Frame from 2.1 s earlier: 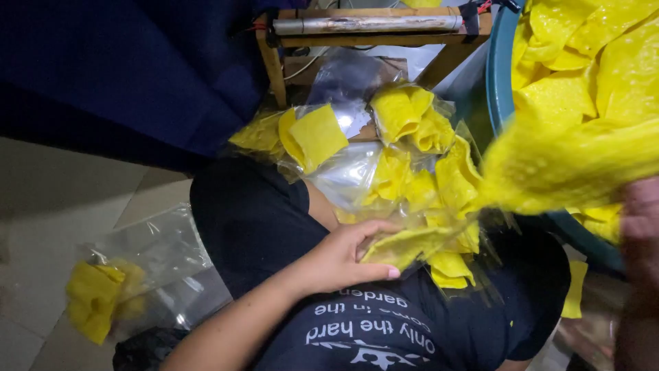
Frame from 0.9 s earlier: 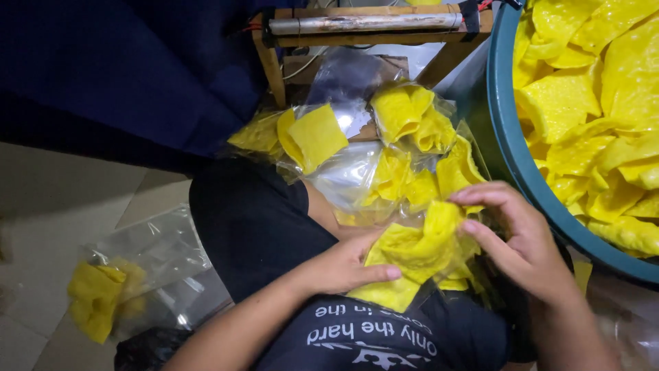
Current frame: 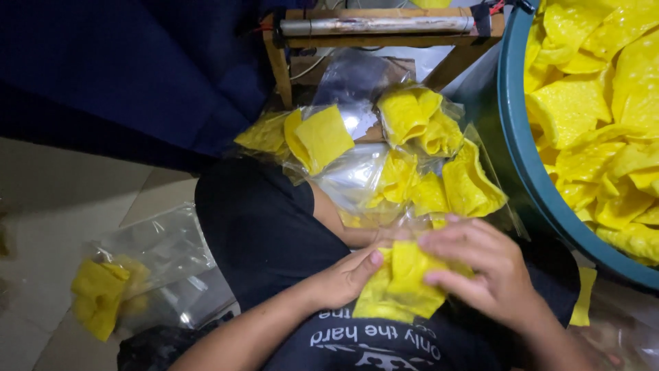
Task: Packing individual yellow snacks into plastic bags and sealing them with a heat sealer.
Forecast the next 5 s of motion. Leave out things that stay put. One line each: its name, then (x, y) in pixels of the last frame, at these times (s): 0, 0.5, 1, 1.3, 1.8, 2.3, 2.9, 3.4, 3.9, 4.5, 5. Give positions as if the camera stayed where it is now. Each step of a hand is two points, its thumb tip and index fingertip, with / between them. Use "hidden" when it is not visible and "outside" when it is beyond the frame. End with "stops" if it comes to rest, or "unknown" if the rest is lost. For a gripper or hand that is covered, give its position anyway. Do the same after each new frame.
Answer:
clear plastic bag with yellow crackers: (404, 273) (444, 282) (594, 321) (532, 220) (557, 232) stops
yellow cracker: (414, 273) (440, 301) (595, 323) (522, 236) (523, 235) (523, 235) (523, 235) (523, 235) hidden hidden hidden
clear plastic bag: hidden hidden hidden hidden hidden (422, 241) (441, 236) (409, 232) (428, 226) (424, 252) (429, 245)
square yellow cracker: (568, 108) (568, 108) (568, 108) (568, 108) (568, 108) (568, 108) (568, 108) (574, 96) (568, 218) (481, 235) (440, 228)
left hand: (378, 254)/(408, 246) (418, 322)/(428, 277) (357, 227)/(352, 212) (354, 222)/(350, 224) (349, 221)/(346, 221) (454, 284)/(455, 269) (437, 264)/(430, 236) (383, 240)/(398, 222) (401, 215)/(404, 211) (417, 231)/(430, 215) (419, 261)/(442, 229)
right hand: (423, 281)/(420, 247) (477, 304)/(472, 284) (647, 314)/(642, 309) (531, 284)/(534, 279) (518, 269)/(538, 253) (445, 276)/(442, 263) (434, 268)/(446, 260) (548, 146)/(546, 144) (537, 286)/(600, 207) (433, 267)/(431, 238) (446, 278)/(440, 261)

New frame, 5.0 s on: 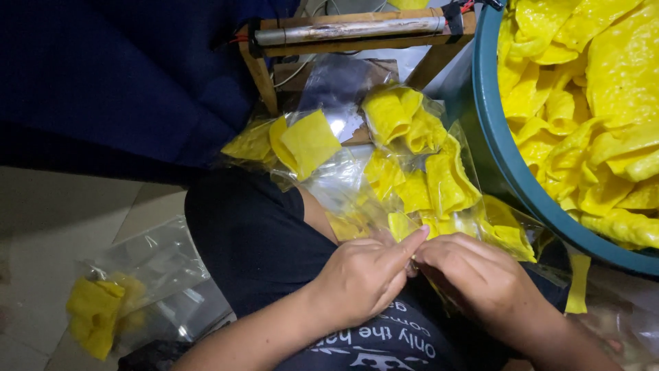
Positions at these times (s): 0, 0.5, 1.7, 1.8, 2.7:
clear plastic bag: (410, 245) (416, 250) (414, 269) (418, 265) (422, 238)
square yellow cracker: (417, 229) (413, 243) (416, 266) (419, 262) (414, 238)
left hand: (402, 262)/(421, 229) (401, 254)/(420, 217) (410, 290)/(413, 219) (414, 280)/(419, 232) (420, 303)/(399, 202)
right hand: (427, 277)/(420, 261) (432, 274)/(439, 248) (427, 273)/(440, 259) (424, 266)/(442, 259) (444, 253)/(461, 253)

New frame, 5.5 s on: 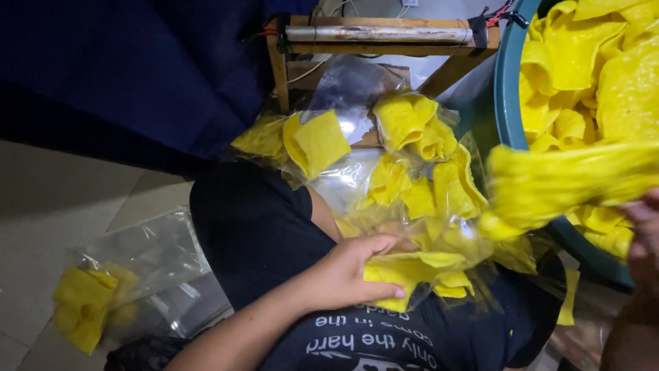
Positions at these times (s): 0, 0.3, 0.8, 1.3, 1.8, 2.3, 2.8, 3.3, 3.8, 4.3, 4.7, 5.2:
clear plastic bag: (424, 263) (428, 267) (432, 281) (443, 283) (423, 272) (453, 304) (457, 216) (438, 209) (466, 214) stops
square yellow cracker: (407, 273) (411, 275) (406, 294) (409, 304) (404, 291) (437, 307) (455, 211) (435, 207) (457, 209) stops
wavy yellow cracker: (566, 183) (511, 207) (493, 247) (449, 260) (418, 266) (444, 300) (455, 206) (436, 202) (455, 205) stops
clear plastic bag: hidden hidden hidden hidden hidden hidden hidden hidden (423, 269) (426, 242) (388, 233) (420, 215)
large yellow cracker: (630, 98) (630, 98) (630, 98) (630, 98) (630, 98) (630, 98) (630, 98) (630, 98) (630, 98) (630, 98) (605, 120) (591, 133)
left hand: (402, 293)/(414, 246) (409, 298)/(420, 250) (406, 288)/(414, 248) (419, 295)/(428, 263) (410, 296)/(406, 241) (430, 330)/(430, 275) (354, 239)/(352, 228) (352, 240)/(349, 241) (417, 283)/(416, 268) (423, 273)/(420, 271) (354, 225)/(354, 188) (406, 212)/(406, 209)
right hand: (611, 211)/(631, 202) (577, 218)/(586, 213) (557, 239)/(558, 234) (505, 245)/(482, 238) (446, 290)/(438, 268) (477, 346)/(489, 312) (482, 262)/(476, 253) (470, 256)/(456, 241) (452, 298)/(449, 293) (412, 285)/(429, 275) (607, 77)/(606, 45) outside

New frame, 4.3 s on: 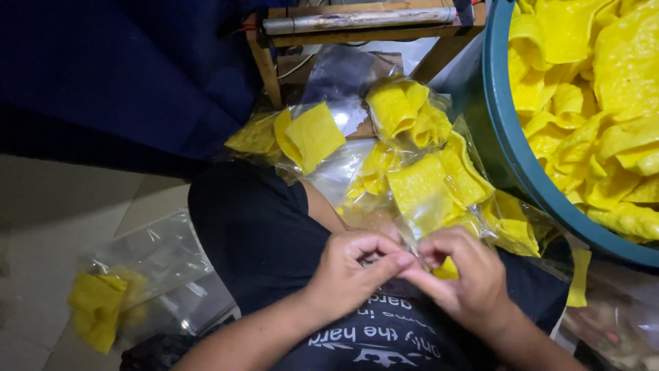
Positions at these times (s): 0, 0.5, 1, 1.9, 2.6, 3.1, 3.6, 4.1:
clear plastic bag: (412, 229) (371, 222) (402, 201) (410, 223) (405, 225) (414, 246) (416, 254) (414, 274)
large yellow cracker: (628, 64) (602, 92) (588, 107) (416, 207) (409, 222) (408, 246) (402, 252) (400, 271)
curved yellow cracker: hidden hidden hidden (565, 80) (565, 80) (565, 80) (573, 73) (477, 202)
left hand: (408, 260)/(406, 258) (336, 216)/(335, 178) (388, 199)/(389, 196) (382, 215)/(391, 183) (394, 226)/(355, 147) (414, 289)/(403, 211) (391, 255)/(409, 212) (397, 256)/(416, 220)
right hand: (400, 272)/(417, 261) (598, 46)/(595, 12) outside (437, 259)/(433, 257) (428, 255)/(423, 241) (440, 245)/(448, 241) (520, 116)/(549, 99) (545, 167)/(520, 152)

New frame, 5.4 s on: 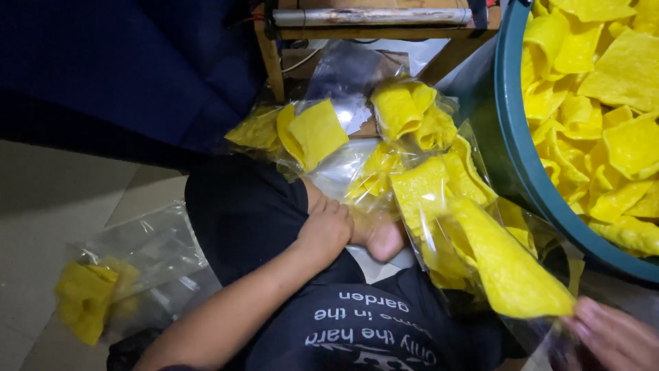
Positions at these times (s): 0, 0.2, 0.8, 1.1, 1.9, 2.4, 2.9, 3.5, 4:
clear plastic bag: (505, 266) (454, 239) (453, 201) (443, 196) (445, 204) stops
large yellow cracker: (505, 260) (452, 232) (451, 190) (440, 188) (443, 197) stops
clear plastic bag: hidden hidden hidden hidden (396, 245) (390, 284) (378, 284) (382, 282) (375, 279)
left hand: (344, 224)/(346, 223) (360, 233)/(351, 218) (353, 223)/(344, 220) (348, 222)/(345, 223) (411, 285)/(411, 271) (377, 281)/(367, 273) (348, 280)/(347, 276) (359, 301)/(353, 240) (339, 255)/(345, 228)
right hand: (567, 348)/(566, 318) (499, 293)/(501, 284) (459, 264)/(482, 252) (423, 258)/(430, 216) (405, 278)/(405, 249) (413, 298)/(416, 283) (414, 278)/(416, 276) (430, 271)/(438, 267) (427, 273)/(434, 269)

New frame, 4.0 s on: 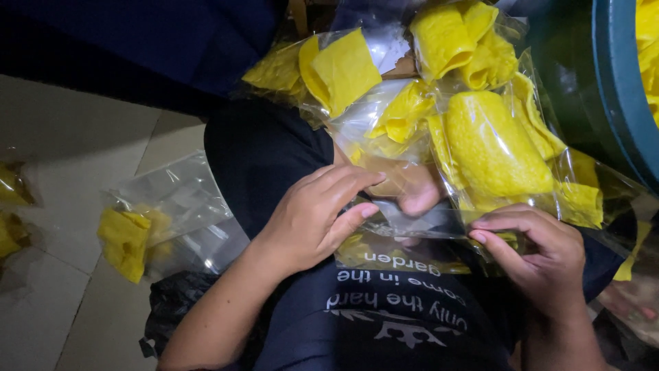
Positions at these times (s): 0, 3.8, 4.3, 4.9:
left hand: (374, 210)/(380, 180) outside outside outside
right hand: (472, 233)/(481, 229) (488, 237)/(491, 231) stops

